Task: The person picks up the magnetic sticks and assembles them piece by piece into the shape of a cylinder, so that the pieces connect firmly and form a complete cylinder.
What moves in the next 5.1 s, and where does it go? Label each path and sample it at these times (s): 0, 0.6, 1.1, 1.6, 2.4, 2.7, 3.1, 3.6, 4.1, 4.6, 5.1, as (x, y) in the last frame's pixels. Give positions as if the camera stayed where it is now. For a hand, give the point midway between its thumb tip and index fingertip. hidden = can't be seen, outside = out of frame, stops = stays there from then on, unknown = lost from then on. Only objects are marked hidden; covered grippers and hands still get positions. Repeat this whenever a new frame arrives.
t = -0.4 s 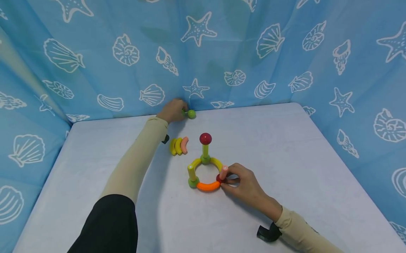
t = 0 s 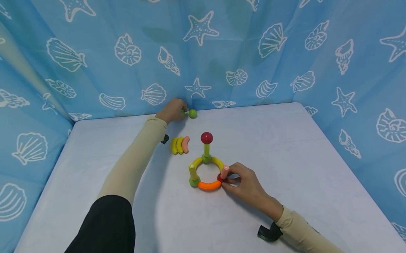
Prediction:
green magnetic ball: (185, 112) (180, 113) (178, 117) (170, 118) (160, 131) (160, 138) (158, 145) (163, 149) (177, 152) (187, 159) (193, 163)
left hand: (190, 115) (187, 117) (184, 119) (178, 120) (169, 132) (168, 139) (165, 146) (170, 151) (183, 156) (192, 163) (197, 166)

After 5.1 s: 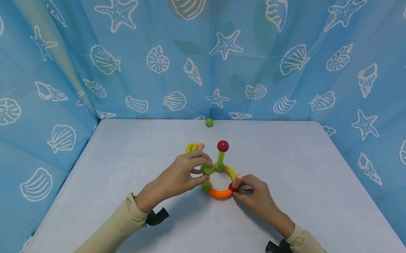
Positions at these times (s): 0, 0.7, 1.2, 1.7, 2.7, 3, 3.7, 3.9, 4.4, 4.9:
left hand: (213, 172) (212, 171) (202, 160) (190, 150) (191, 145) (192, 146) (192, 148) (191, 146) (190, 145) (196, 147)

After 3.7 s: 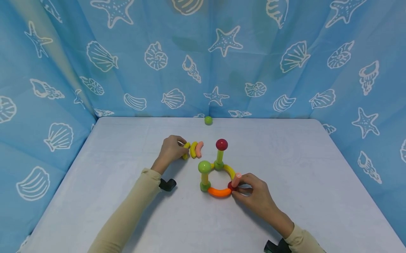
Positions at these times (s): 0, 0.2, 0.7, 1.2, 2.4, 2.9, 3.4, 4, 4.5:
yellow curved magnetic stick: (185, 150) (183, 148) (182, 147) (189, 148) (200, 148) (203, 149) (205, 150) stops
left hand: (191, 146) (190, 145) (189, 144) (194, 145) (207, 144) (209, 145) (212, 146) (203, 171) (210, 184)

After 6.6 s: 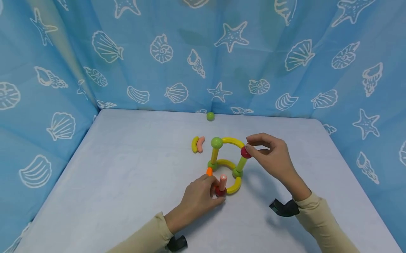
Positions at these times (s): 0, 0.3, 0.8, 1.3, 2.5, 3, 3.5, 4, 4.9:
green magnetic ball: (217, 143) (217, 142) (224, 137) (227, 135) (234, 144) stops
yellow curved magnetic stick: (233, 141) (234, 141) (240, 142) (242, 142) (246, 153) stops
left hand: (223, 190) (222, 189) (214, 181) (216, 178) (215, 177) (215, 177) (215, 177) (211, 173) (191, 131)
right hand: (248, 143) (248, 148) (251, 156) (255, 149) (248, 150) stops

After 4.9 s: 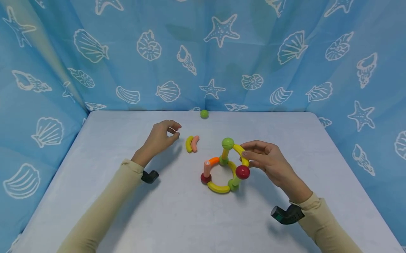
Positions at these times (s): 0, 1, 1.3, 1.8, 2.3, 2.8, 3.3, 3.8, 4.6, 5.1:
green magnetic ball: (204, 114) (204, 114) (204, 114) (205, 114) (204, 114) (206, 114) (192, 116) (183, 120) (175, 133) (177, 141)
left hand: (184, 131) (201, 116) (205, 115) (210, 117) (209, 119) (212, 119) (201, 120) (192, 122) (184, 136) (185, 144)

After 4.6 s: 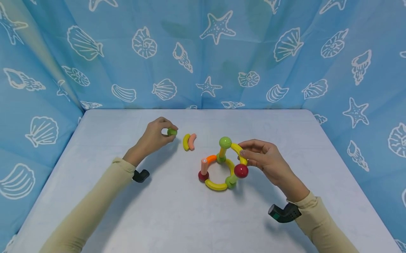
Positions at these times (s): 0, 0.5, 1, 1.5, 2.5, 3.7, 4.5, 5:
green magnetic ball: (172, 131) (174, 139) (178, 149) (192, 154) (205, 161) stops
left hand: (180, 134) (181, 143) (186, 152) (198, 157) (212, 164) (195, 150) (186, 137) (190, 135)

